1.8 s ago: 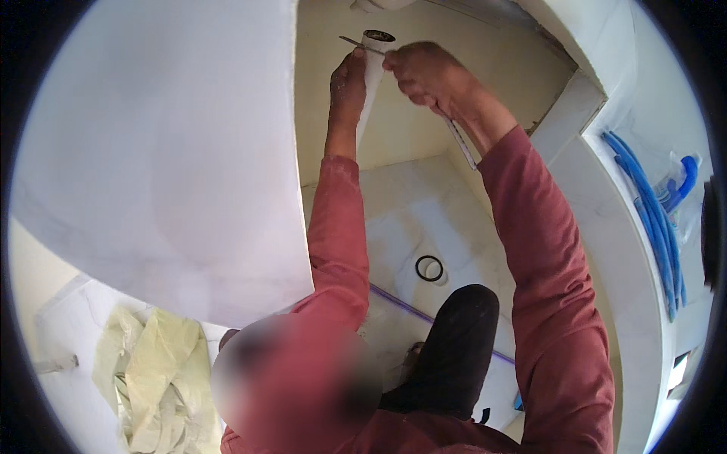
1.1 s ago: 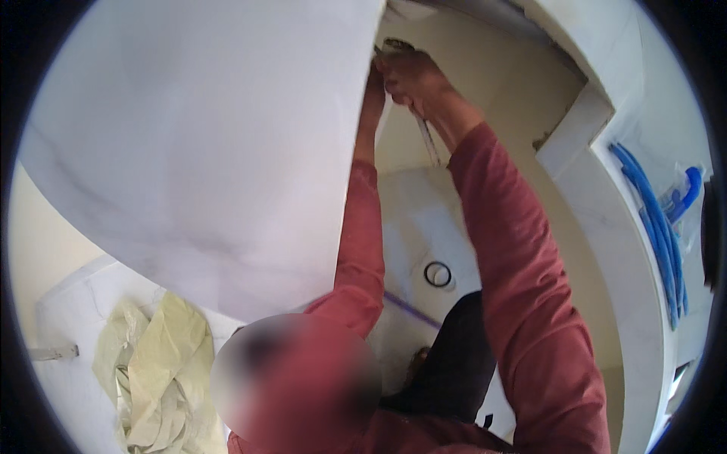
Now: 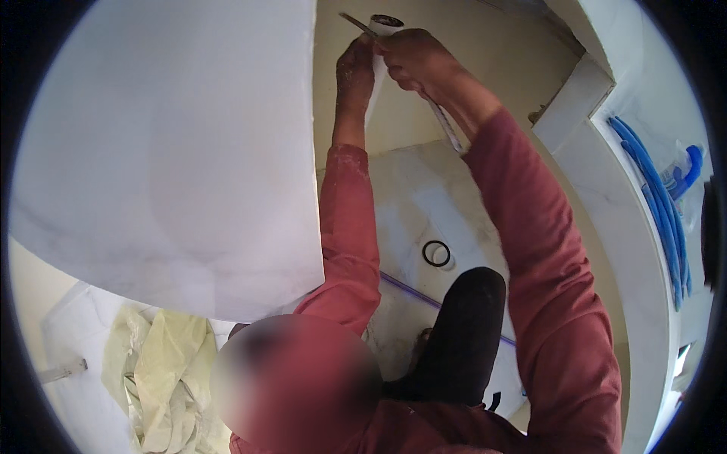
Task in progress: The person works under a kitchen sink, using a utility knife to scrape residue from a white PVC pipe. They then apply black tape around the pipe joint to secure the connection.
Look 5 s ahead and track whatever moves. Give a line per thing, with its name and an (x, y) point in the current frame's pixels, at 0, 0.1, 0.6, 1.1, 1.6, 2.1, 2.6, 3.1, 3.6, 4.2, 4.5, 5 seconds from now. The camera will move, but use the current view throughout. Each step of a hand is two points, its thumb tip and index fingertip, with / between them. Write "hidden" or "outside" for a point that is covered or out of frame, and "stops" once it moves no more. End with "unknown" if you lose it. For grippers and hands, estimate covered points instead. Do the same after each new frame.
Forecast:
hacksaw blade: (411, 75) (425, 89) (403, 69) (401, 65) (408, 76) (413, 72) (436, 91) (410, 78) (401, 70) (410, 73) (411, 80) (407, 81)
left hand: (359, 35)/(371, 37) (357, 37)/(368, 39) (362, 38)/(367, 37) (391, 58)/(370, 50) (391, 58)/(367, 48) (389, 59)/(368, 46) (380, 63)/(362, 47) (393, 56)/(370, 45) (388, 55)/(365, 45) (389, 59)/(364, 49) (388, 62)/(365, 53) (383, 61)/(361, 52)
right hand: (376, 45)/(374, 58) (383, 53)/(382, 66) (369, 40)/(373, 54) (366, 41)/(367, 51) (371, 44)/(374, 56) (371, 46)/(373, 58) (385, 63)/(391, 73) (374, 60)/(378, 67) (366, 40)/(365, 53) (398, 61)/(384, 70) (399, 69)/(389, 80) (400, 70)/(394, 82)

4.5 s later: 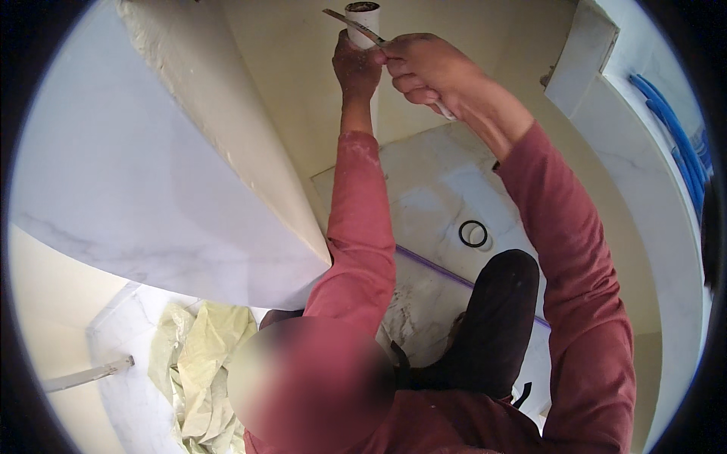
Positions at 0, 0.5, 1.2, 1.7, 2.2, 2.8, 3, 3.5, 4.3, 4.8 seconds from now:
hacksaw blade: (400, 59) (397, 61) (380, 55) (395, 45) (373, 37) (398, 53) (380, 62) (389, 45) (381, 37) (405, 57)
right hand: (386, 50)/(378, 63) (387, 51)/(384, 64) (380, 42)/(375, 55) (377, 46)/(384, 58) (362, 33)/(361, 41) (389, 48)/(389, 58) (381, 51)/(381, 64) (382, 41)/(376, 52) (372, 45)/(375, 53) (393, 43)/(394, 65)

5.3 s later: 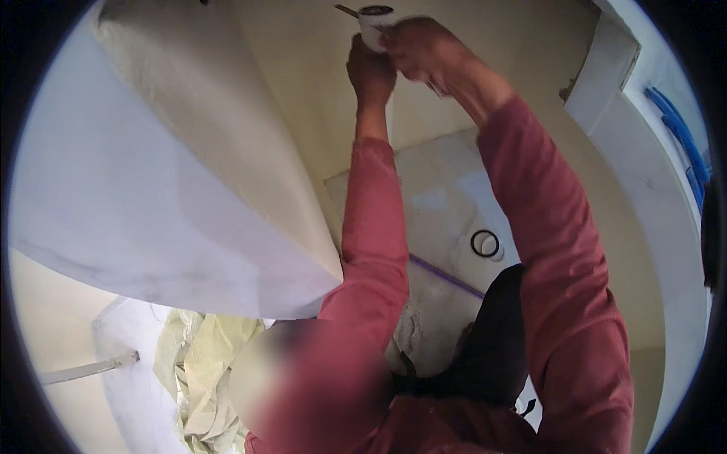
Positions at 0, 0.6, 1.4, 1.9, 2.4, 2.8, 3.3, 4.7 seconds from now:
hacksaw blade: (398, 45) (415, 51) (409, 52) (410, 73) (383, 50) (378, 51) (395, 69) (407, 69)
left hand: (399, 51)/(377, 40) (401, 57)/(380, 44) (398, 49)/(376, 45) (398, 51)/(368, 44) (396, 50)/(375, 44) (388, 54)/(366, 47) stops
right hand: (393, 42)/(393, 55) (402, 50)/(401, 60) (387, 60)/(396, 74) (386, 66)/(387, 76) (377, 53)/(380, 62) (369, 54)/(365, 62) (385, 67)/(383, 76) (399, 63)/(397, 72)

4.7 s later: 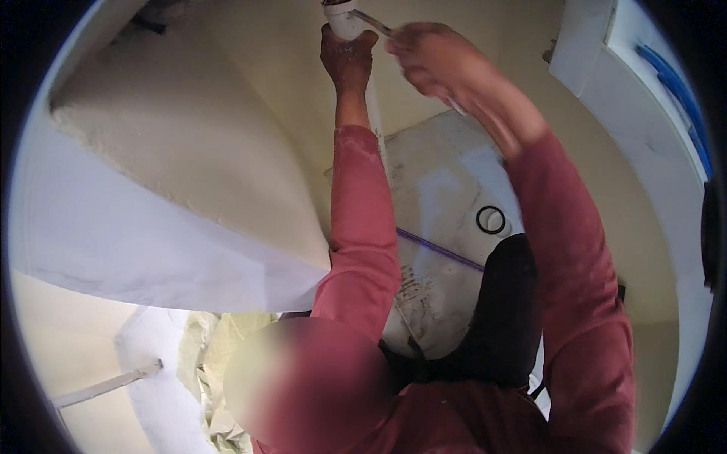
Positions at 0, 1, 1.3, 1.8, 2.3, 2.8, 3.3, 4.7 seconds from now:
hacksaw blade: (404, 43) (424, 50) (395, 69) (390, 70) (390, 42) (376, 53) (397, 45) (407, 64)
left hand: (385, 27)/(362, 22) (377, 25)/(365, 25) (366, 31)/(365, 25) (365, 34)/(366, 32) (364, 29)/(369, 28) (357, 25)/(367, 25) stops
right hand: (395, 38)/(395, 47) (396, 26)/(384, 39) (381, 25)/(363, 28) (378, 26)/(361, 29) (363, 18)/(356, 24) (364, 17)/(358, 18) (384, 15)/(376, 15) (396, 23)/(385, 29)

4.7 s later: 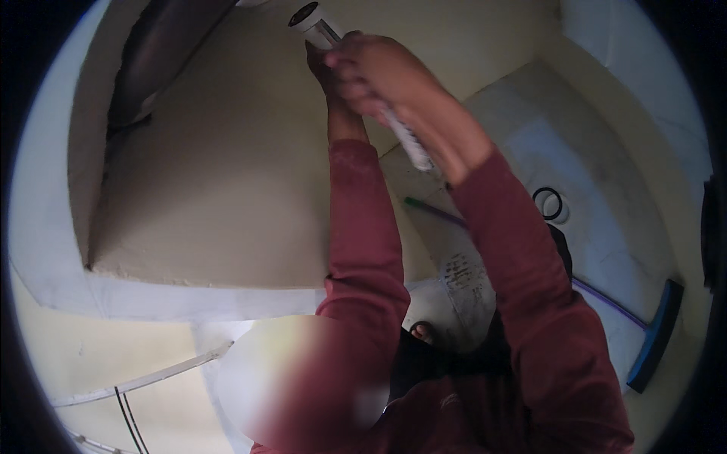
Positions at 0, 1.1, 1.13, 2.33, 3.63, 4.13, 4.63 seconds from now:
hacksaw blade: (366, 84) (387, 79) (373, 62) (394, 52) (388, 13) (389, 10) (380, 52)
left hand: (323, 43)/(333, 36) (332, 40)/(336, 34) (335, 36)/(341, 30) (353, 38)/(337, 28) (369, 37)/(348, 33) (368, 39)/(345, 33) (351, 40)/(337, 36)
right hand: (340, 48)/(332, 58) (347, 39)/(336, 49) (344, 33)/(334, 42) (339, 18)/(332, 30) (367, 15)/(393, 24) (392, 17)/(397, 7) (345, 37)/(342, 50)

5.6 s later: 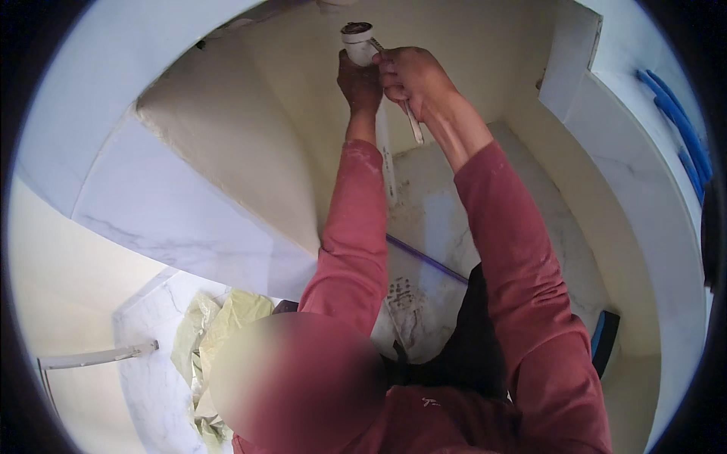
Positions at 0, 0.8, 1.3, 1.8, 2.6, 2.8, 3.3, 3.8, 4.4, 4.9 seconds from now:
hacksaw blade: (395, 82) (381, 84) (398, 80) (410, 71) (406, 78) (386, 63) (438, 92) (408, 76) (446, 86) (404, 55)
left hand: (376, 57)/(362, 54) (355, 61)/(349, 53) (377, 49)/(370, 41) (396, 51)/(383, 38) (379, 62)/(365, 49) (383, 56)/(368, 42) (387, 57)/(376, 41) (381, 62)/(366, 48) (389, 59)/(373, 43) (397, 56)/(384, 40)
right hand: (381, 55)/(375, 61) (361, 67)/(356, 72) (375, 56)/(372, 60) (402, 66)/(406, 61) (393, 59)/(383, 62) (385, 63)/(387, 61) (407, 68)/(416, 70) (376, 40)/(377, 57) (409, 68)/(419, 63) (375, 42)/(381, 48)

